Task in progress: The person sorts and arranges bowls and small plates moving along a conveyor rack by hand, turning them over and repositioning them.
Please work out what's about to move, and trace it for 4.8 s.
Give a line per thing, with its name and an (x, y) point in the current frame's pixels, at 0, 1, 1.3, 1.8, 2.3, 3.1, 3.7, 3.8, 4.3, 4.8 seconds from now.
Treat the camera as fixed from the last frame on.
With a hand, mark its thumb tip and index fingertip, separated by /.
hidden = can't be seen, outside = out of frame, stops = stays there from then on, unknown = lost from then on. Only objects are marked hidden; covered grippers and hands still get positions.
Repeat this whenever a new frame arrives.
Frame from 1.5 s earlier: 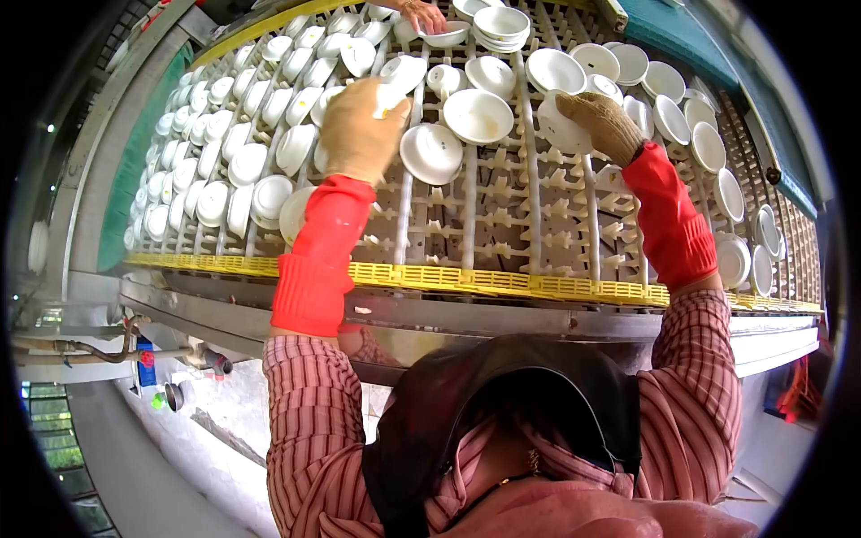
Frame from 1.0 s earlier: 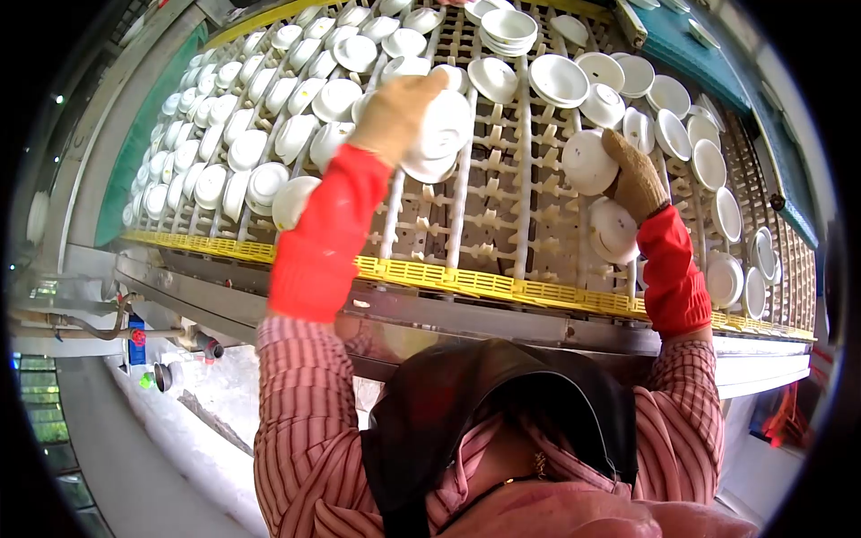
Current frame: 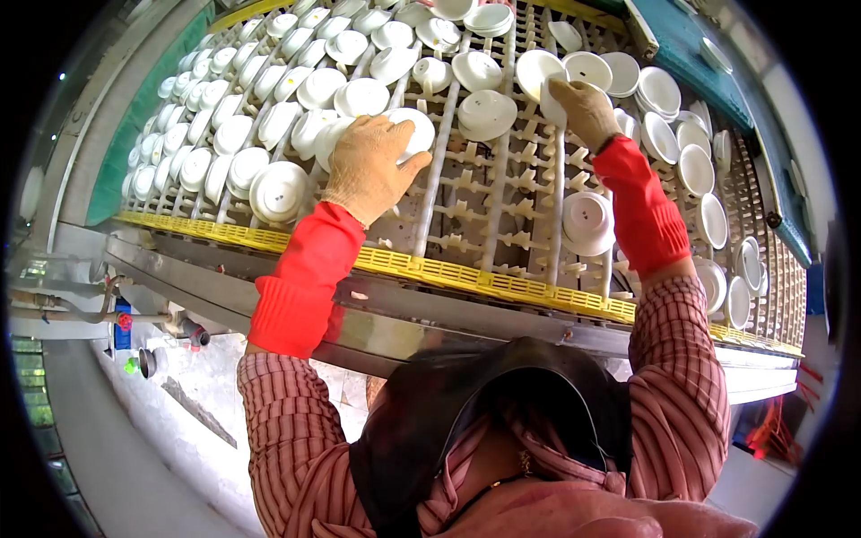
white bowl: (554, 101) (538, 121) stops
white bowl: (587, 71) (587, 71) (587, 71) (576, 68) (571, 90) (582, 104) stops
deep white bowl: (588, 222) (588, 222) (588, 222) (588, 222) (588, 222) (596, 224) (628, 243) (633, 253) (587, 224) (587, 224)
white bowl: hidden hidden hidden hidden hidden (652, 138) (648, 131) (644, 131) (628, 170) (593, 166)
small white plate: hidden hidden hidden hidden hidden hidden hidden hidden (454, 185) (483, 178)
left hand: (421, 154)/(410, 133) (491, 179)/(484, 159) (502, 175)/(495, 156) (525, 191)/(515, 172) (541, 199)/(534, 180) (616, 259)/(617, 223) (626, 252)/(626, 241) (634, 263)/(630, 255) (445, 166)/(439, 170) (528, 184)/(505, 164)
right hand: (552, 80)/(555, 100) (522, 82)/(530, 72) (548, 50)/(547, 45) (587, 61)/(601, 60) (599, 80)/(587, 54) (674, 169)/(686, 162) (639, 156)/(643, 141) (638, 154)/(645, 150) (656, 183)/(646, 155) (672, 143)/(683, 130)

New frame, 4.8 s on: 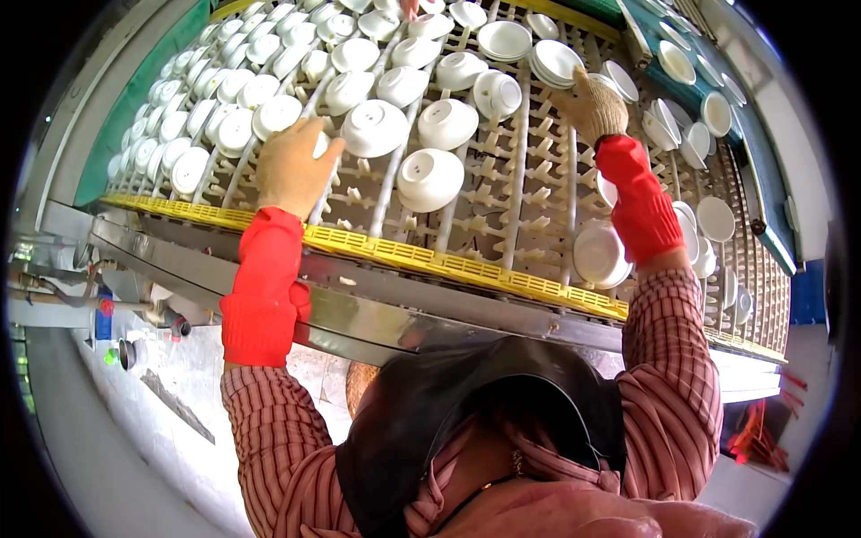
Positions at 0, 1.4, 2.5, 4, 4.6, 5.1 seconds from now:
small white plate: hidden (628, 168) (470, 216) stops
white bowl: hidden hidden hidden (633, 221) (628, 172) (602, 168)
left hand: (339, 140)/(322, 127) (384, 117)/(394, 96) (623, 293)/(645, 241) (620, 269)/(623, 228) (644, 250)/(624, 210) (648, 311)/(641, 296)
right hand: (555, 92)/(577, 80) (624, 158)/(626, 151) (672, 183)/(670, 177) (644, 238)/(648, 198) (657, 175)/(648, 159) (652, 149)/(656, 152)

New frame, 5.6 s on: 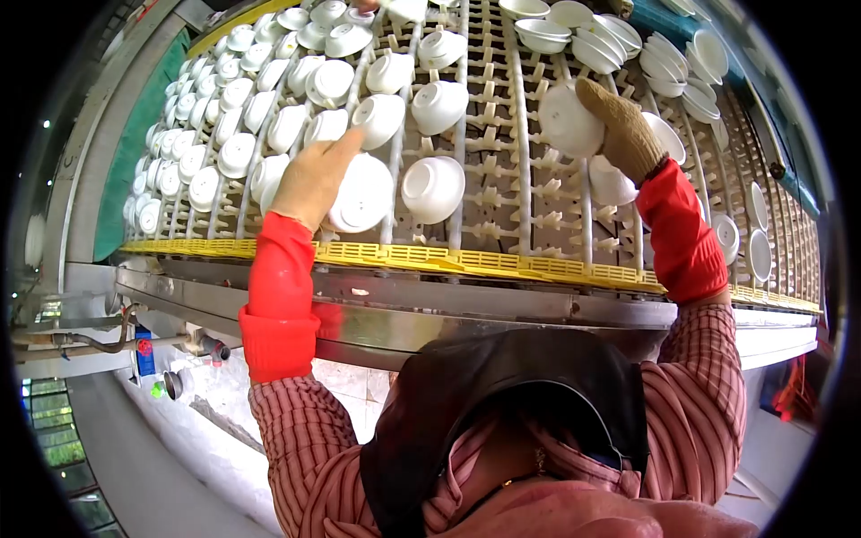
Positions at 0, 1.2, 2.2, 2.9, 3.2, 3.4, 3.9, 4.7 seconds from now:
white bowl: (570, 118) (500, 98) stops
white bowl: hidden (542, 37) (576, 115) (518, 140) (492, 152) stops
small white dish: hidden hidden (592, 204) (542, 181) (539, 171) stops
white bowl: hidden hidden hidden (596, 54) (607, 112) (600, 90) (597, 102) (593, 118)
left hand: (359, 140)/(359, 160) (477, 147)/(457, 117) (616, 206)/(593, 142) (548, 151)/(533, 142) (605, 186)/(592, 159) (615, 220)/(618, 168) (625, 213)/(624, 161) (641, 196)/(624, 153)
right hand: (576, 92)/(565, 94) (545, 38)/(559, 32) (588, 107)/(579, 77) (589, 48)/(600, 47) (611, 99)/(598, 98) (613, 59)/(591, 64) (589, 78)/(599, 52) (671, 136)/(673, 119)

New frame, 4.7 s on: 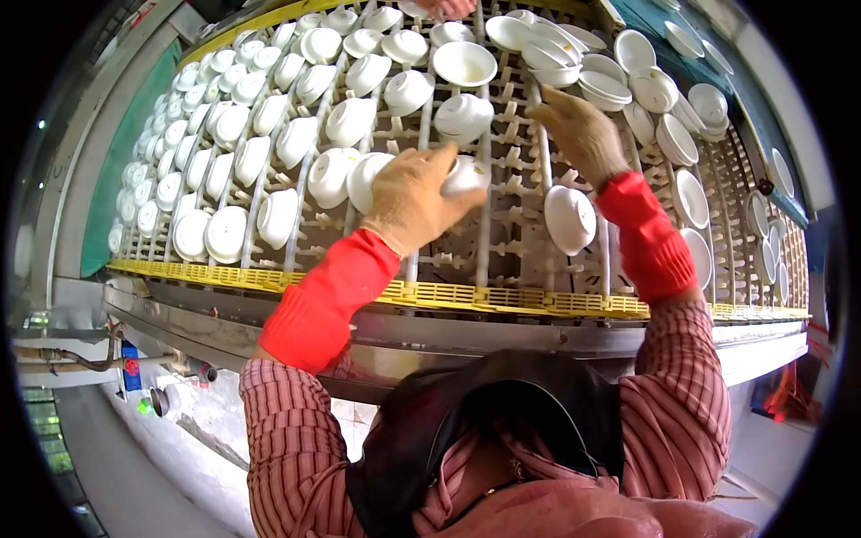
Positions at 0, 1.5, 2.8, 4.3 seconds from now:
white bowl with clear film: hidden (690, 204) (498, 245) (556, 214)
left hand: (478, 196)/(453, 150) (519, 201)/(485, 151) (480, 211)/(483, 196) (556, 215)/(544, 204)
right hand: (535, 119)/(543, 100) (680, 242)/(693, 222) (513, 244)/(496, 209) (569, 228)/(558, 213)

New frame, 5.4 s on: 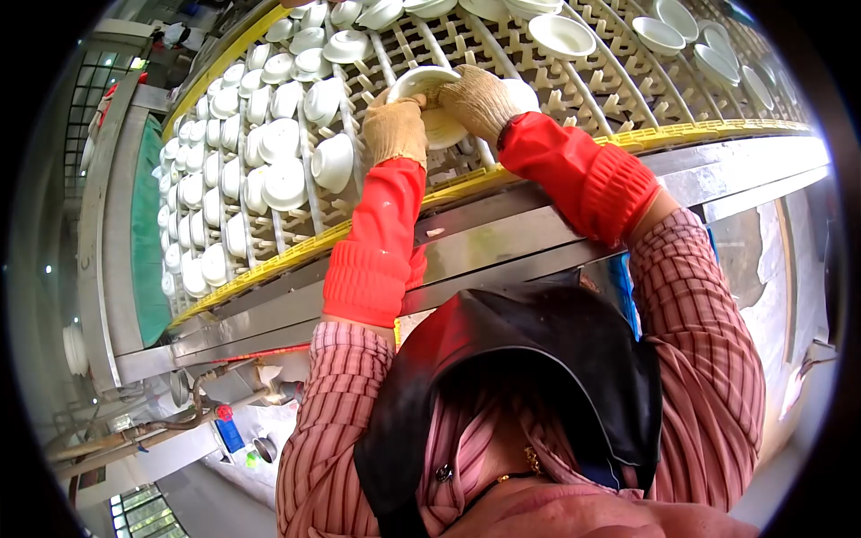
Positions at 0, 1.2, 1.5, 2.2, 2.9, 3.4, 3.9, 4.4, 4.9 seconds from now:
white bowl with clear film: (429, 106) (504, 72) (464, 107) (497, 77) (521, 73) (529, 75) (526, 99) (545, 103) (563, 108)
left hand: (422, 96)/(408, 90) (486, 79)/(486, 40) (449, 91)/(443, 73) (483, 71)/(476, 44) (517, 70)/(513, 39) (518, 69)/(514, 52) (523, 89)/(526, 83) (523, 81)/(515, 83) (560, 87)/(532, 63)
right hand: (442, 96)/(446, 91) (475, 78)/(482, 56) (489, 91)/(471, 53) (489, 122)/(485, 106) (515, 123)/(505, 111) (536, 113)/(527, 101) (549, 104)/(540, 108) (566, 124)/(553, 59) (586, 112)/(580, 97)

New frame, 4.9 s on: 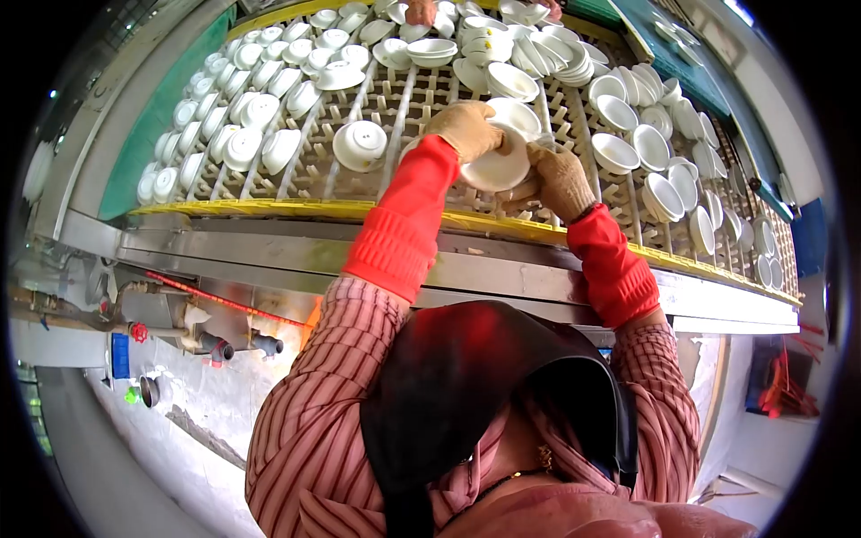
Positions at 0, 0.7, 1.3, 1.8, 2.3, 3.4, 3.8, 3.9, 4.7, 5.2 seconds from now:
white bowl with clear film: (495, 157) (543, 147) (305, 169) (309, 161) (309, 161) (309, 161) hidden hidden hidden hidden
small white dish: hidden hidden hidden hidden hidden (455, 106) (294, 132) (302, 131) (317, 125) (314, 126)
white shallow bowl: hidden (511, 82) (511, 82) (511, 82) (507, 80) (520, 79) (561, 116) (558, 99) (490, 112) (493, 106)
white shallow bowl: (515, 118) (515, 118) (515, 118) (515, 118) (515, 118) (515, 118) (515, 118) (515, 118) (540, 145) (486, 177)
left hand: (503, 139)/(490, 113) (551, 139)/(539, 129) (296, 125)/(284, 131) (394, 80)/(375, 75) (480, 107)/(471, 100) (444, 110)/(447, 89) (316, 124)/(293, 126) (335, 133)/(314, 129) (347, 142)/(328, 121) (482, 128)/(481, 117)
right hand: (519, 169)/(522, 155) (550, 175)/(553, 149) (720, 193)/(730, 187) (705, 176)/(689, 167) (504, 96)/(514, 96) (516, 93)/(525, 100) (573, 111)/(565, 89) (573, 97)/(568, 76) (545, 138)/(541, 146) (590, 159)/(593, 130)

